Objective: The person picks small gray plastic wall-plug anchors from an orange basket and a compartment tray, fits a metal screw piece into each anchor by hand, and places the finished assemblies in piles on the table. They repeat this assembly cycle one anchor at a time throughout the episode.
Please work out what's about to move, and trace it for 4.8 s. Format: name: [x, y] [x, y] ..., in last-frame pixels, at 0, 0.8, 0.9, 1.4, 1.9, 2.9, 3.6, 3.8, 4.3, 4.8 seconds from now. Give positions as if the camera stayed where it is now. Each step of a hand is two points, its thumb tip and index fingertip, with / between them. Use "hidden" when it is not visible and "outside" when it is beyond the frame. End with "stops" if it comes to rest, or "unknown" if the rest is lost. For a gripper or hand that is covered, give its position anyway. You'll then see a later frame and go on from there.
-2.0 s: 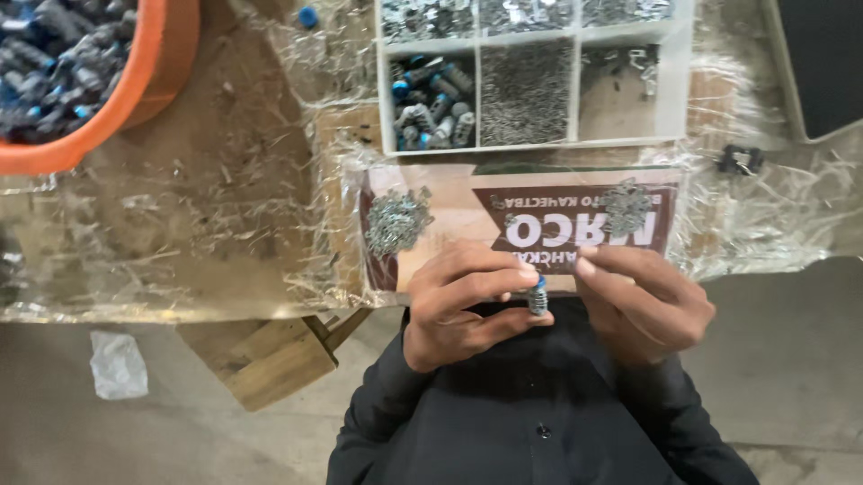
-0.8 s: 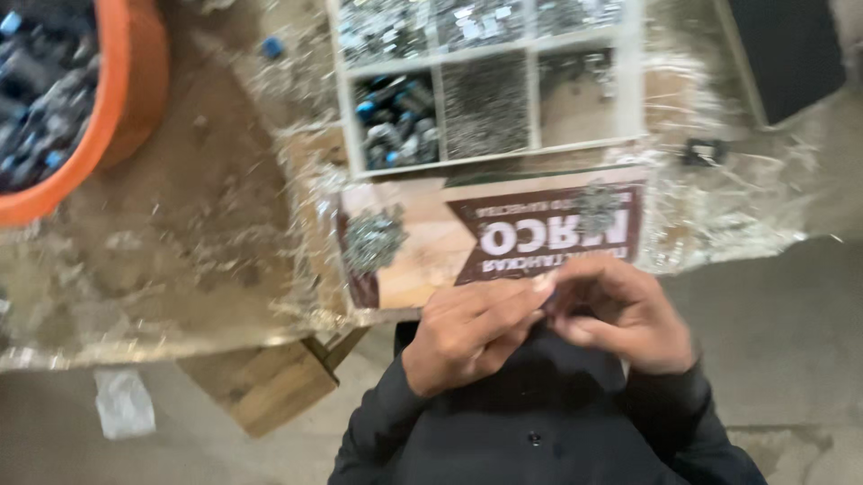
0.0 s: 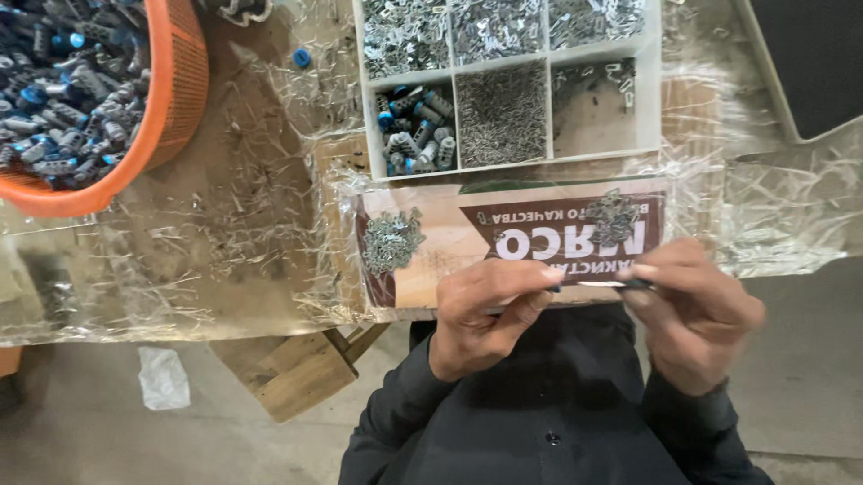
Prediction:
gray slotted cylinder with blue cap: [552, 288] [509, 296] [508, 320] hidden hidden hidden hidden hidden hidden hidden
black-headed keys: [626, 284] [537, 298] [545, 326] hidden hidden hidden hidden hidden hidden hidden
gray slotted cylinder with blue cap: hidden hidden hidden hidden hidden hidden [530, 150] [487, 66] [475, 48] [468, 48]
left hand: [543, 295]/[548, 275] [503, 310]/[495, 283] [484, 320]/[468, 291] [451, 268]/[431, 235] [467, 239]/[447, 212] [406, 132]/[419, 112] [520, 159]/[526, 109] [485, 89]/[474, 25] [479, 70]/[449, 8] [468, 70]/[436, 10]
right hand: [630, 291]/[644, 270] [546, 297]/[545, 277] [542, 312]/[535, 298] [679, 157]/[662, 119] unknown

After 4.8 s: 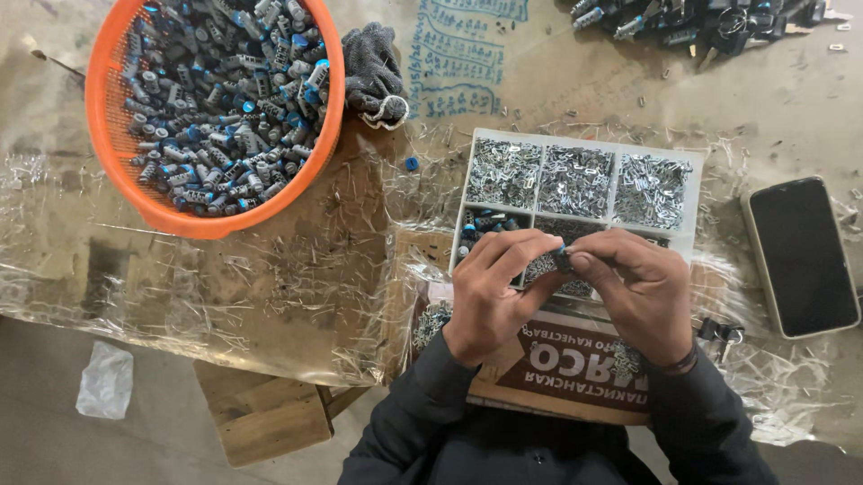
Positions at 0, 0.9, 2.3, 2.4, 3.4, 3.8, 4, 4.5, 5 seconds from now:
left hand: [559, 275]/[553, 240] [565, 283]/[559, 252] [558, 275]/[549, 242] [557, 273]/[548, 240] [556, 272]/[551, 240] [553, 268]/[548, 231] [553, 267]/[538, 232] [554, 267]/[536, 239] [556, 271]/[536, 244]
right hand: [577, 258]/[576, 253] [587, 263]/[580, 267] [566, 256]/[568, 251] [579, 246]/[584, 244] [577, 257]/[578, 246] [578, 234]/[586, 233] [574, 244]/[580, 240] [571, 250]/[571, 248] [570, 251]/[571, 248]

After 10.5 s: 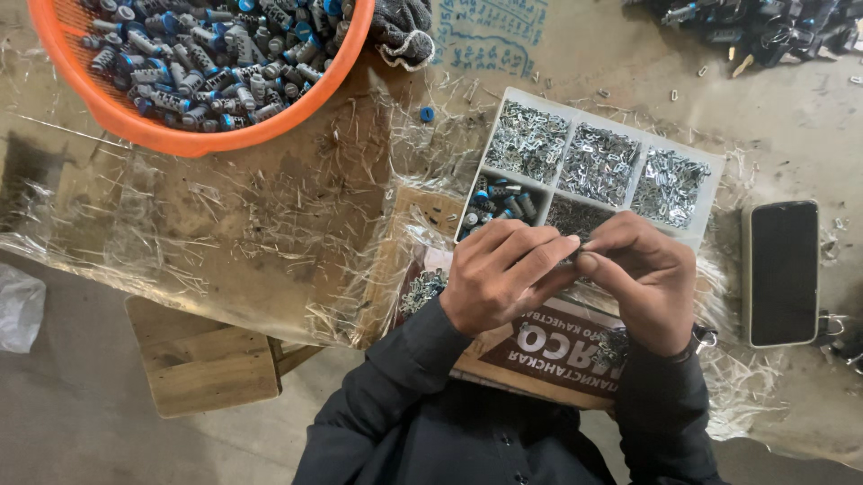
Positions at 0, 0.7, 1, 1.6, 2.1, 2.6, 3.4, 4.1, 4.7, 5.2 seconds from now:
gray slotted cylinder with blue cap: [574, 252] [578, 242] [574, 244] [576, 248] [576, 265] [599, 405] [343, 366] [536, 421] [546, 416] [534, 415]
left hand: [574, 269]/[573, 237] [571, 261]/[573, 227] [570, 260]/[573, 226] [567, 257]/[572, 227] [574, 279]/[568, 248] [590, 418]/[601, 384] [368, 383]/[322, 352] [534, 441]/[534, 402] [543, 433]/[551, 400] [529, 434]/[532, 397]
right hand: [584, 260]/[589, 253] [595, 227]/[606, 216] [617, 221]/[621, 222] [588, 243]/[591, 238] [630, 263]/[641, 250] [603, 449]/[615, 421] [442, 385]/[461, 331] [567, 410]/[577, 411] [553, 408]/[568, 409] [532, 411]/[545, 387]

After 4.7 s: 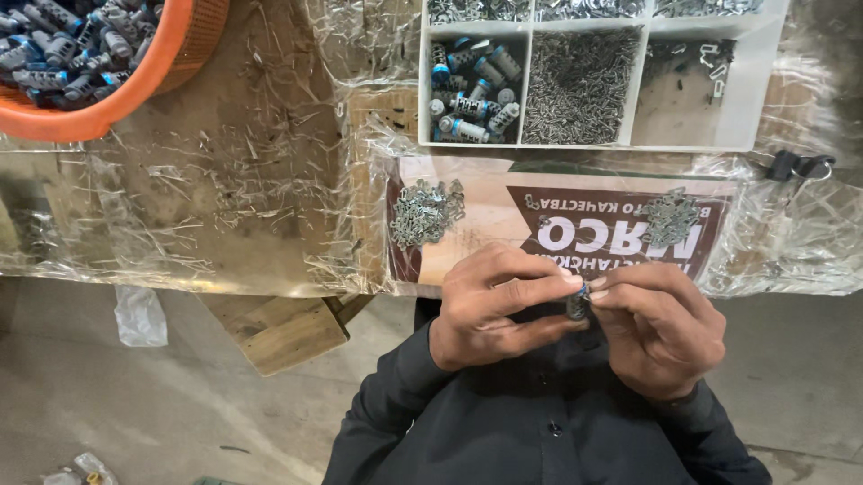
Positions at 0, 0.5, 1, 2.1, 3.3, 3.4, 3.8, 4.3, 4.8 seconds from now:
gray slotted cylinder with blue cap: [577, 302] [558, 304] [534, 288] [570, 311] [452, 278] [484, 280] [552, 291] [557, 292] [562, 283]
left hand: [577, 321]/[574, 281] [558, 325]/[549, 283] [541, 312]/[527, 267] [566, 330]/[560, 290] [465, 297]/[436, 260] [494, 300]/[471, 261] [556, 316]/[542, 265] [559, 315]/[551, 270] [557, 303]/[559, 267]
right hand: [588, 290]/[605, 288] [565, 299]/[575, 268] [579, 314]/[576, 295] [585, 309]/[592, 299] [520, 312]/[506, 298] [527, 316]/[524, 309] [574, 294]/[595, 284] [572, 288]/[586, 287] [576, 288]/[578, 278]

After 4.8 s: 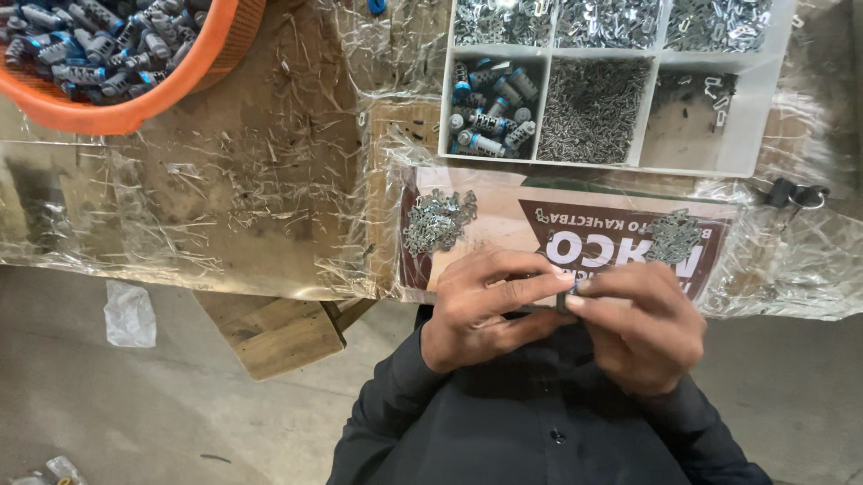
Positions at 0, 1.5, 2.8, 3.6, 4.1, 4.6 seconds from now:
gray slotted cylinder with blue cap: [566, 296] [580, 301] [541, 295] [588, 310] [590, 298] [591, 306]
left hand: [561, 316]/[565, 280] [581, 325]/[574, 280] [550, 319]/[534, 274] [587, 330]/[581, 288] [588, 320]/[590, 284] [591, 331]/[585, 284]
right hand: [579, 302]/[582, 292] [590, 300]/[614, 295] [556, 324]/[553, 300] [597, 312]/[615, 310] [601, 311]/[606, 306] [600, 299]/[645, 253]

